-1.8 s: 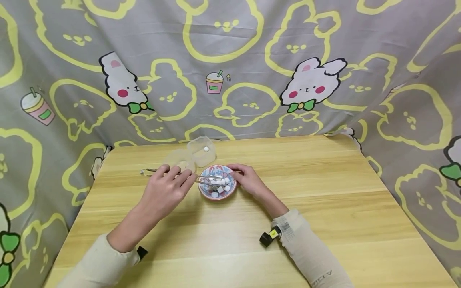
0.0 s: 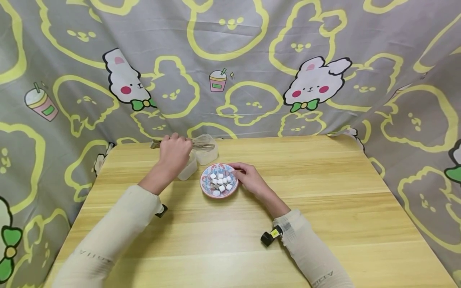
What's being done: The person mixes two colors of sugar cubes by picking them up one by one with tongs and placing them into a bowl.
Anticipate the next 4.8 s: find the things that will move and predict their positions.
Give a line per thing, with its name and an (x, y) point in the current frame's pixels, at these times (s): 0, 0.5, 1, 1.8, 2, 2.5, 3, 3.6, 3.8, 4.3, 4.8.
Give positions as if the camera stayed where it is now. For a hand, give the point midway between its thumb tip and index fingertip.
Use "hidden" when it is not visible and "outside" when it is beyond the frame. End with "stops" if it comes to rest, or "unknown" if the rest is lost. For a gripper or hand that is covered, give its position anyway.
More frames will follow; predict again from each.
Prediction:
metal tongs: (183, 145) (184, 145) (184, 144) (184, 144) (185, 143) (186, 141) (180, 142) (173, 143) (171, 145) (171, 153) (177, 163)
white sugar cube: hidden hidden hidden hidden hidden hidden hidden hidden (206, 143) (211, 149) (217, 158)
left hand: (184, 151) (183, 151) (185, 150) (188, 148) (189, 146) (191, 144) (182, 146) (171, 147) (167, 148) (169, 153) (177, 160)

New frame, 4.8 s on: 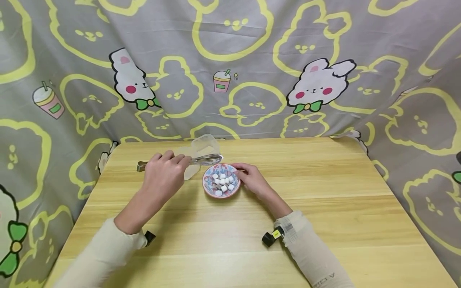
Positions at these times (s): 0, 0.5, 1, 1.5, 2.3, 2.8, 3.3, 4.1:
metal tongs: (180, 162) (181, 170) (184, 176) (182, 177) (177, 177) (164, 178) (158, 171) (153, 168)
white sugar cube: (220, 158) (221, 167) (222, 175) stops
left hand: (180, 160) (184, 168) (187, 174) (187, 174) (184, 176) (170, 176) (157, 174) (150, 171)

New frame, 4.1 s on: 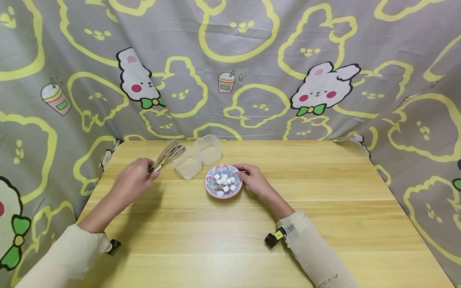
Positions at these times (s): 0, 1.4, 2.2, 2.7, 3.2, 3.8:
metal tongs: (157, 166) (156, 177) (161, 180) stops
left hand: (153, 169) (155, 178) (161, 181) stops

